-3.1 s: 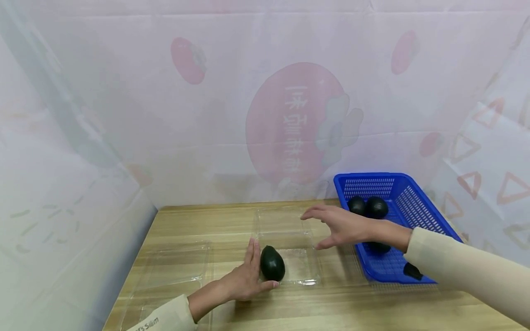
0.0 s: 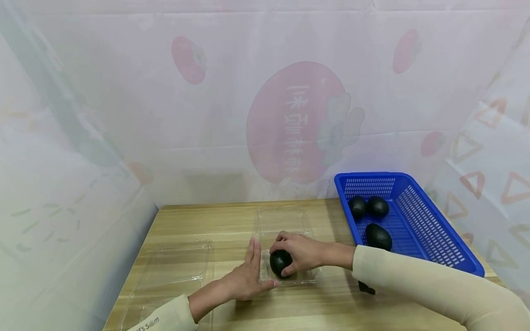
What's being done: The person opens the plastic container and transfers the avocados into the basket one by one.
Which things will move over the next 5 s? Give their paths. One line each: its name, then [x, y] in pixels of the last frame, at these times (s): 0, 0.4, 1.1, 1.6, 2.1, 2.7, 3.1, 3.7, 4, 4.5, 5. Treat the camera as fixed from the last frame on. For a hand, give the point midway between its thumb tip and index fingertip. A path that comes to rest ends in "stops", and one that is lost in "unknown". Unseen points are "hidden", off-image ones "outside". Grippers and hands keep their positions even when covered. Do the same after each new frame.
dark green avocado: [282, 264] [282, 264] [282, 263] [282, 264] [282, 264] [282, 264] [282, 264] [283, 261] [284, 257] [286, 252] [290, 247]
right hand: [268, 262] [270, 264] [270, 265] [270, 266] [269, 267] [270, 269] [270, 268] [270, 264] [271, 262] [272, 256] [275, 250]

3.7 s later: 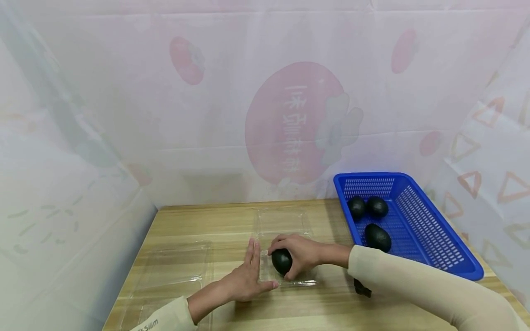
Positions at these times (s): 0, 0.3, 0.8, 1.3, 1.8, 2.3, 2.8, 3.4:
dark green avocado: [282, 261] [283, 258] [285, 252] [289, 247] [296, 241] [307, 236] [317, 231] hidden
right hand: [269, 265] [270, 262] [270, 256] [273, 251] [280, 244] [292, 237] [302, 231] unknown

